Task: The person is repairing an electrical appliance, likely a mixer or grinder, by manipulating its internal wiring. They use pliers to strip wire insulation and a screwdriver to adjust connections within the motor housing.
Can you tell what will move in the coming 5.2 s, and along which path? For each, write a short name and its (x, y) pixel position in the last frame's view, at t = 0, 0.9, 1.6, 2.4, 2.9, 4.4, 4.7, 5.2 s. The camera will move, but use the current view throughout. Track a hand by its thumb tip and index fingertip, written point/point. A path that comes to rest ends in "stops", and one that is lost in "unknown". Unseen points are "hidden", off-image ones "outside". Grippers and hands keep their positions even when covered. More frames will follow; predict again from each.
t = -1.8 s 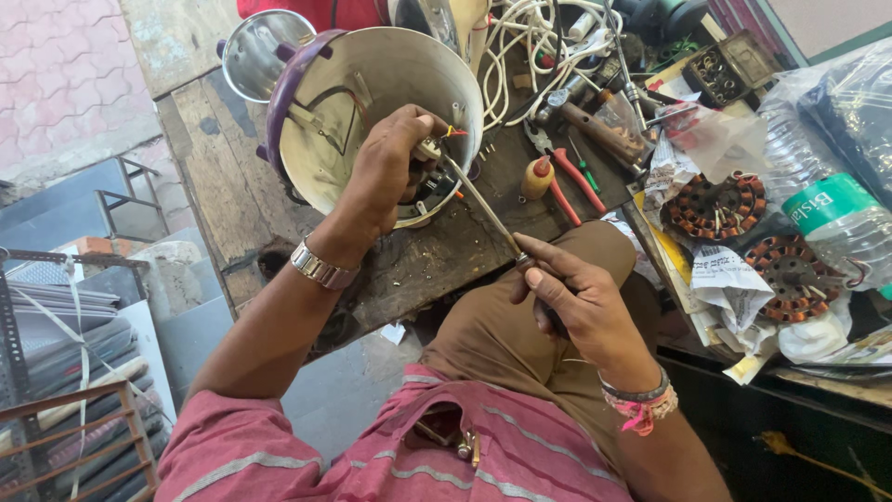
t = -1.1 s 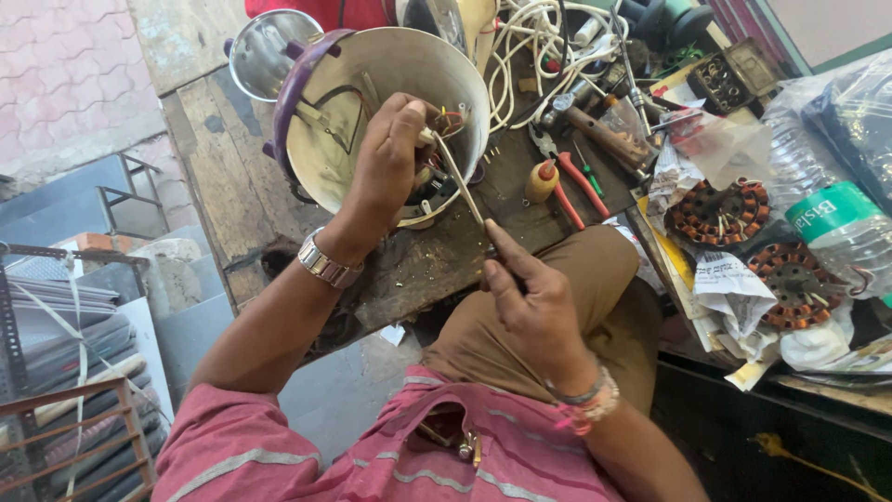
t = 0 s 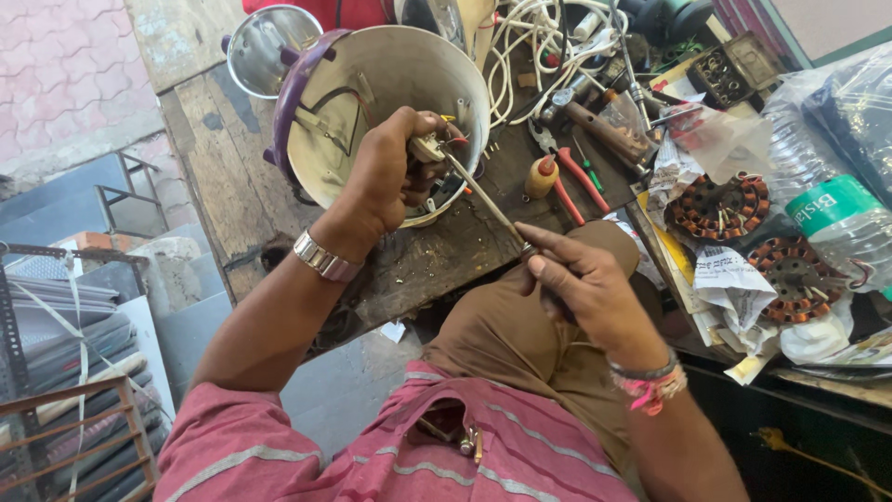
dark-handled screwdriver: (521, 243) (477, 228) (516, 260) (528, 259) (548, 250) (573, 250) (527, 230) (503, 188)
small white rotary switch: (428, 148) (435, 152) (434, 153) (439, 160) (456, 153) (458, 167) (474, 286) (412, 253)
left hand: (426, 119)/(452, 137) (435, 127)/(468, 159) (436, 125)/(465, 156) (441, 134)/(468, 154) (475, 169)/(465, 132) (468, 179)/(464, 131) (472, 298)/(473, 263) (420, 272)/(404, 228)
right hand: (537, 263)/(521, 230) (484, 256)/(479, 219) (532, 286)/(521, 250) (549, 280)/(527, 251) (575, 272)/(548, 243) (566, 283)/(577, 244) (520, 258)/(522, 229) (500, 236)/(494, 211)

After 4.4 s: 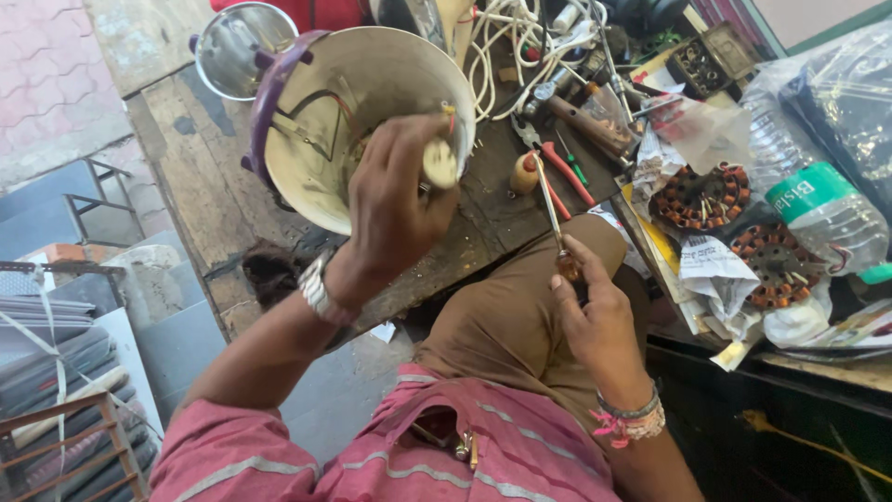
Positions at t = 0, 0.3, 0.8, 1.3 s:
dark-handled screwdriver: (560, 244) (513, 224) (488, 181) (486, 187)
small white rotary switch: (439, 165) (461, 283) (397, 251) (396, 267)
left hand: (450, 177)/(443, 128) (461, 295)/(459, 260) (406, 270)/(388, 226) unknown
right hand: (555, 277)/(564, 237) (507, 252)/(508, 223) (486, 230)/(479, 205) (478, 246)/(476, 227)

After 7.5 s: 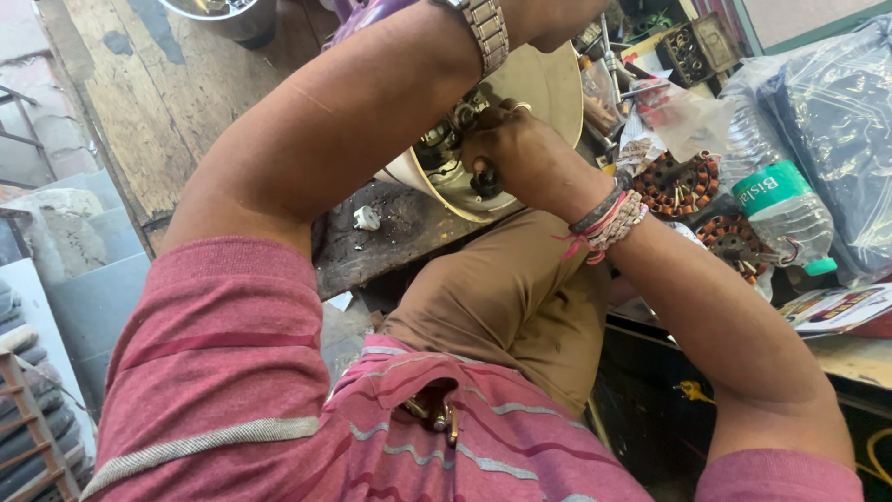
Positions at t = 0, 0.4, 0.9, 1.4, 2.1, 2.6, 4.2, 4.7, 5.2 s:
left hand: (540, 19)/(547, 17) (543, 21)/(551, 18) (570, 43)/(575, 34) (568, 35)/(575, 29) (575, 38)/(582, 31) (575, 38)/(578, 32) unknown
right hand: (485, 160)/(477, 167) (477, 164)/(472, 169) (479, 179)/(467, 183) (478, 178)/(470, 177) (479, 170)/(468, 169) (479, 172)/(467, 171) (558, 220)/(533, 212) (543, 225)/(531, 213) (487, 164)/(487, 152)

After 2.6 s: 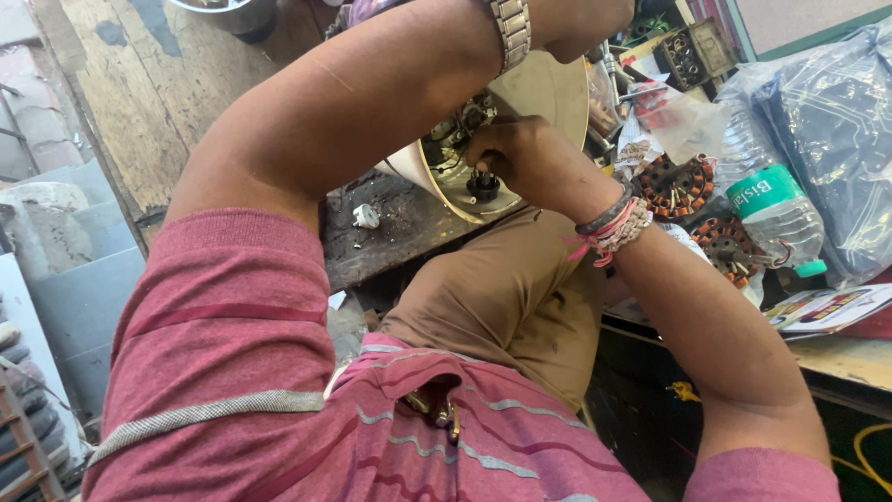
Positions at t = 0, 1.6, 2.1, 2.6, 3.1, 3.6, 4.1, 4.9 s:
cream and purple mixer housing: (485, 112) hidden (481, 119) (478, 117) (493, 128) stops
right hand: (486, 161)/(474, 160) (565, 211)/(541, 202) (550, 216)/(538, 203) (495, 154)/(494, 141) (492, 160)/(491, 151) (495, 167)/(487, 161) stops

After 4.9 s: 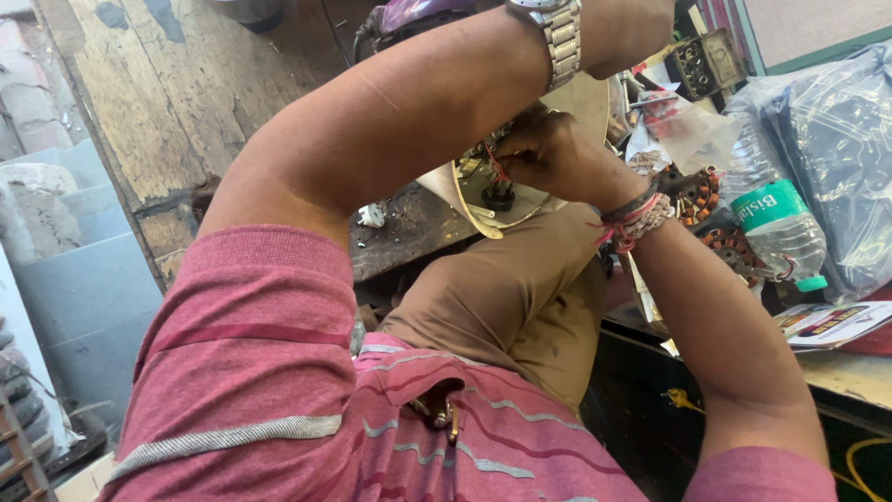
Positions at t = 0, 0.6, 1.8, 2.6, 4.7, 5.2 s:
right hand: (506, 171)/(499, 161) (504, 172)/(494, 160) (497, 172)/(494, 161) (499, 171)/(493, 164) (613, 150)/(617, 147) (474, 250)/(473, 241)

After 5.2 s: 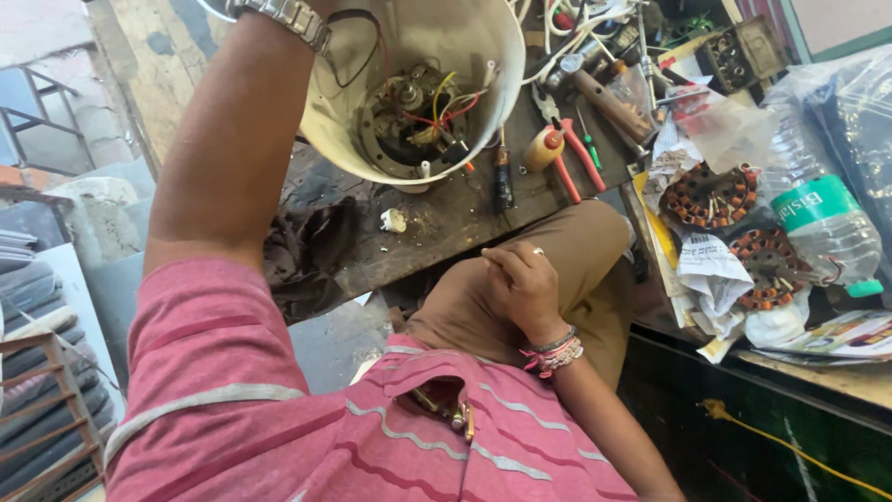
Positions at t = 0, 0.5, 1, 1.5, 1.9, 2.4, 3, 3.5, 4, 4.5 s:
cream and purple mixer housing: hidden (422, 69) (422, 69) (422, 69) (422, 69) (402, 75) (396, 75) (390, 44) stops
small oil bottle with red cap: (544, 149) (544, 149) (544, 149) (544, 149) (544, 149) (544, 149) (544, 149) (544, 149) (551, 129) (559, 134)
round dark purple knob: (491, 138) (491, 138) (491, 138) (491, 138) (491, 138) (491, 138) (482, 153) (475, 165) (481, 184) (481, 184)
right hand: (489, 262)/(487, 253) (488, 256)/(486, 247) (491, 257)/(488, 248) (491, 257)/(489, 248) (489, 258)/(488, 248) (489, 213)/(490, 182) (484, 157)/(479, 126) (465, 177)/(468, 164) (533, 154)/(554, 152) (536, 150)/(567, 128)

